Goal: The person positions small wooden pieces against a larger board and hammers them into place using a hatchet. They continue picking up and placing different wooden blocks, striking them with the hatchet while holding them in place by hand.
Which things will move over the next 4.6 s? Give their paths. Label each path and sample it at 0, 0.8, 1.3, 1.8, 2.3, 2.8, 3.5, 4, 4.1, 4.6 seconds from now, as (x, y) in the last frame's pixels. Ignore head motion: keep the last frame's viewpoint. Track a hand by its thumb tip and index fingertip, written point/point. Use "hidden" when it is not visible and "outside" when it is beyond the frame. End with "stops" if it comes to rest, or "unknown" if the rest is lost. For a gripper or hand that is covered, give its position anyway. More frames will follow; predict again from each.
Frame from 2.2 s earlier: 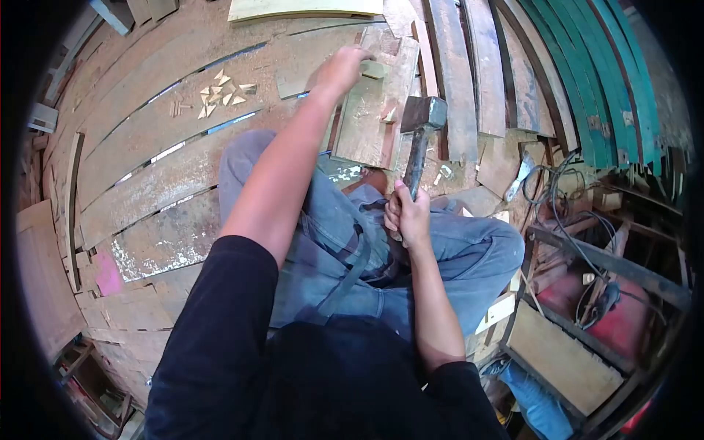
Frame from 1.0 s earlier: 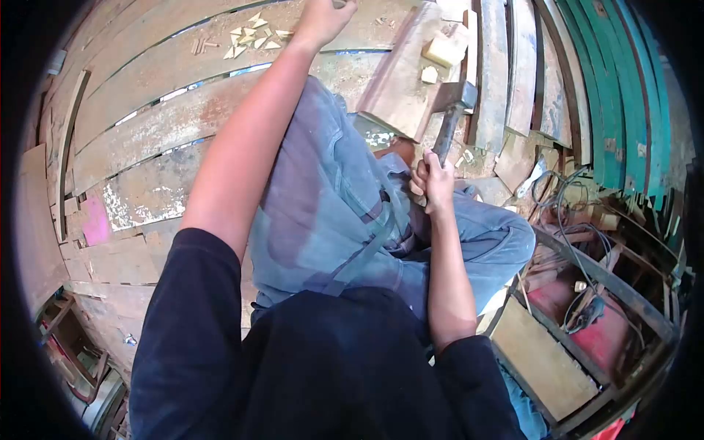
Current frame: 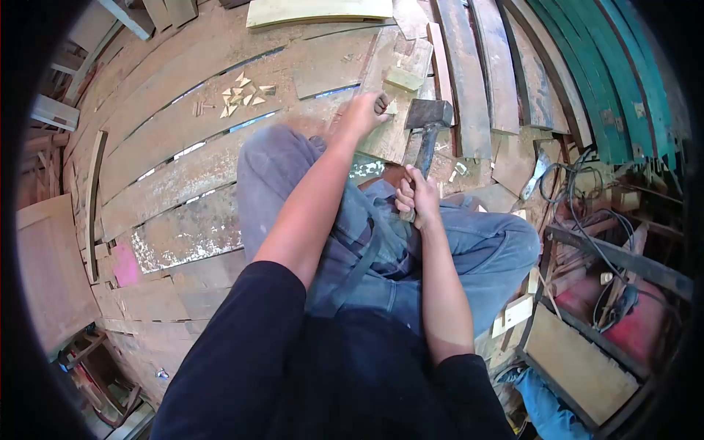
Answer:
hatchet with dark handle: (427, 141) (458, 93) (398, 124) (426, 120) (522, 183) (514, 161) (501, 160) (435, 145) (419, 136) (507, 52)
small wooden wedge piece: (388, 108) (365, 114) hidden hidden hidden (405, 112) (391, 114) stops
left hand: (391, 119)/(384, 103) (295, 54)/(298, 47) (293, 52)/(296, 45) (309, 55)/(313, 49) (440, 166)/(442, 159) (395, 113)/(413, 109) (385, 125)/(400, 106) (381, 94)/(386, 57) (347, 85)/(348, 52) (315, 55)/(316, 40)
right hand: (411, 164)/(413, 183) (423, 137)/(424, 155) (384, 161)/(387, 175) (410, 153)/(414, 173) (505, 194)/(499, 208) (496, 179)/(493, 196) (482, 182)/(481, 200) (420, 187)/(425, 210) (404, 177)/(410, 201) (445, 101)/(443, 123)

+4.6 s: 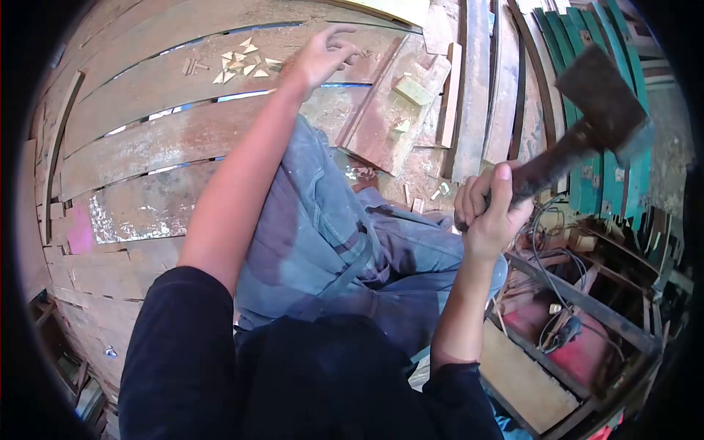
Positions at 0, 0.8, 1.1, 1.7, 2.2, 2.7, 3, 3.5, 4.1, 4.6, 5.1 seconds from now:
hatchet with dark handle: (567, 148) (438, 181) (433, 178) (438, 177) (436, 170) (440, 170) (439, 169) (443, 169) (441, 169) (439, 168) (426, 151)
small wooden wedge piece: (400, 126) (400, 126) (386, 136) (388, 121) (397, 128) (387, 130) (388, 122) (394, 132) (392, 124) stops
left hand: (355, 49)/(358, 33) (380, 125)/(390, 105) (375, 139)/(394, 134) (386, 123)/(410, 107) (386, 132)/(405, 127) (385, 137)/(402, 112) (389, 137)/(394, 119) (383, 130)/(408, 119) (388, 130)/(410, 116) (387, 125)/(415, 109) (381, 119)/(404, 91)
right hand: (500, 164)/(489, 181) (415, 194)/(413, 207) (411, 192)/(409, 207) (414, 191)/(412, 206) (410, 192)/(409, 214) (415, 189)/(411, 204) (415, 188)/(410, 197) (418, 188)/(415, 205) (415, 187)/(413, 205) (414, 188)/(409, 202) (399, 184)/(398, 208)

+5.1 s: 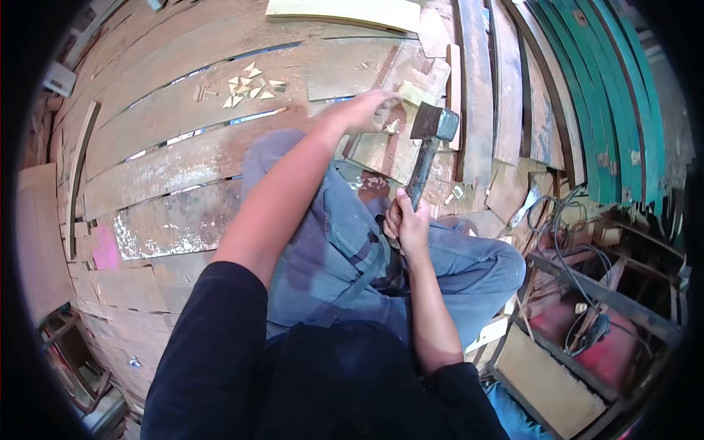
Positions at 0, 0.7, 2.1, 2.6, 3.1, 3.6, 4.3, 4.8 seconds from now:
hatchet with dark handle: (426, 154) (411, 149) (394, 148) (482, 166) (503, 209) (495, 200) (477, 196) (423, 142)
small wooden wedge piece: (393, 125) hidden hidden hidden hidden (413, 129) (399, 123) (399, 123)
left hand: (382, 127)/(401, 98) (416, 112)/(416, 103) (312, 37)/(340, 41) (401, 115)/(408, 113) (444, 151)/(447, 146) (408, 135)/(422, 126) (417, 122)/(423, 99) (344, 63)/(346, 56)
right hand: (402, 189)/(403, 213) (407, 180)/(388, 201) (398, 171)/(382, 197) (488, 186)/(456, 202) (505, 225)/(482, 230) (499, 215)/(476, 222) (480, 210)/(455, 226) (426, 166)/(410, 192)

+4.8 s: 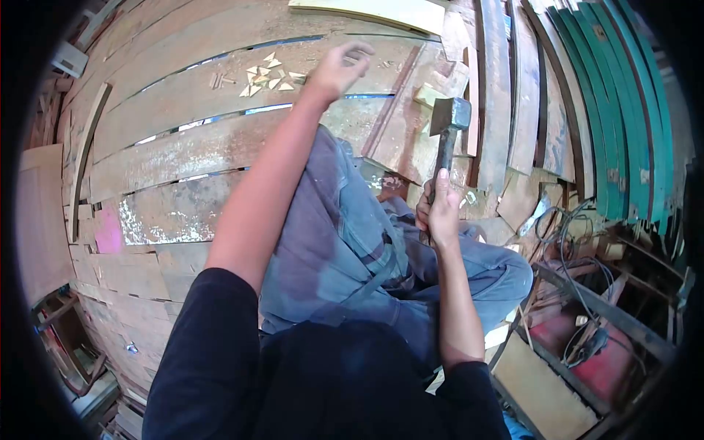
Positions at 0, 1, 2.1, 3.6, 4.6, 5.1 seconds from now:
hatchet with dark handle: (445, 146) (430, 150) (510, 200) (483, 184) (477, 187) (489, 184)
small wooden wedge piece: (424, 128) (424, 128) hidden hidden (325, 43) (324, 51)
left hand: (371, 61)/(373, 54) (373, 61)/(376, 56) (438, 137)/(442, 135) (296, 80)/(302, 79) (322, 62)/(328, 51) (329, 27)/(331, 9)
right hand: (447, 171)/(429, 196) (431, 176)/(417, 200) (509, 212)/(483, 218) (489, 196)/(466, 204) (487, 195)/(464, 203) (495, 198)/(470, 206)

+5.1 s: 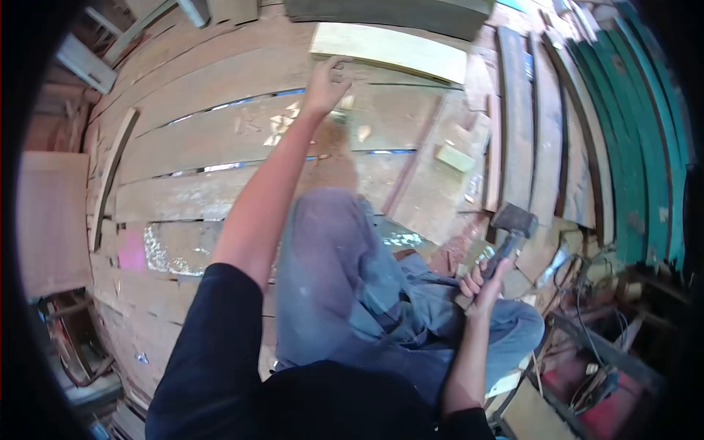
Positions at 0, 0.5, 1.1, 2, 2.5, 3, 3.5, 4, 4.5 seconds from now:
hatchet with dark handle: (505, 246) (506, 243) (483, 204) (634, 216) (482, 205) (547, 211) (490, 221) (485, 197) (474, 197)
pale rectangular wooden block: (454, 158) (449, 167) (443, 168) stops
left hand: (350, 82)/(352, 62) (446, 169)/(452, 157) (445, 171)/(446, 160) (440, 167)/(443, 159) stops
right hand: (510, 260)/(484, 269) (500, 262)/(480, 277) (474, 226)/(460, 248) (621, 233)/(570, 226) (476, 223)/(465, 247) (539, 234)/(514, 255) (484, 236)/(468, 256) (484, 219)/(467, 241) (468, 220)/(459, 245)

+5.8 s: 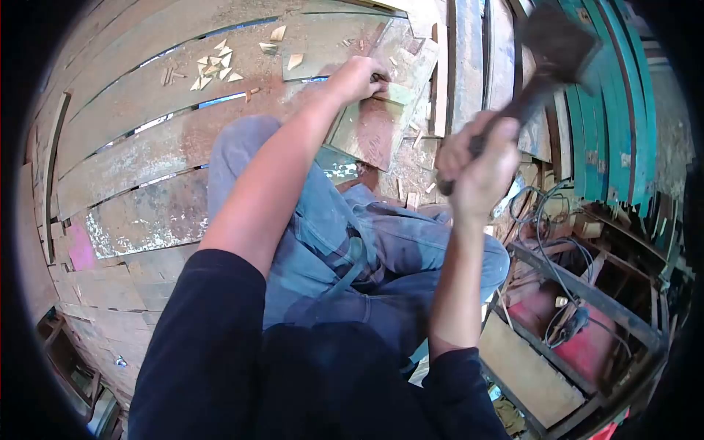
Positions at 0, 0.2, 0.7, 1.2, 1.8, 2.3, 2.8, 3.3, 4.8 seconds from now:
hatchet with dark handle: (530, 97) (612, 115) (422, 109) (533, 99) (435, 106) (448, 105) (492, 94) (422, 111) (505, 178)
pale rectangular wooden block: (393, 93) (394, 94) (392, 91) (393, 92) (396, 92) (396, 92) (399, 90) (395, 90) (444, 102)
left hand: (385, 88)/(387, 80) (385, 88)/(385, 80) (387, 88)/(389, 80) (384, 89)/(387, 80) (386, 85)/(388, 77) (388, 89)/(388, 80) (390, 88)/(390, 81) (387, 88)/(389, 80) (443, 107)/(455, 98)
right hand: (515, 122)/(472, 129) (590, 138)/(527, 125) (413, 133)/(406, 158) (495, 125)/(460, 141) (420, 140)/(409, 162) (435, 132)/(420, 158) (470, 125)/(445, 140) (414, 135)/(408, 161) (508, 188)/(486, 192)

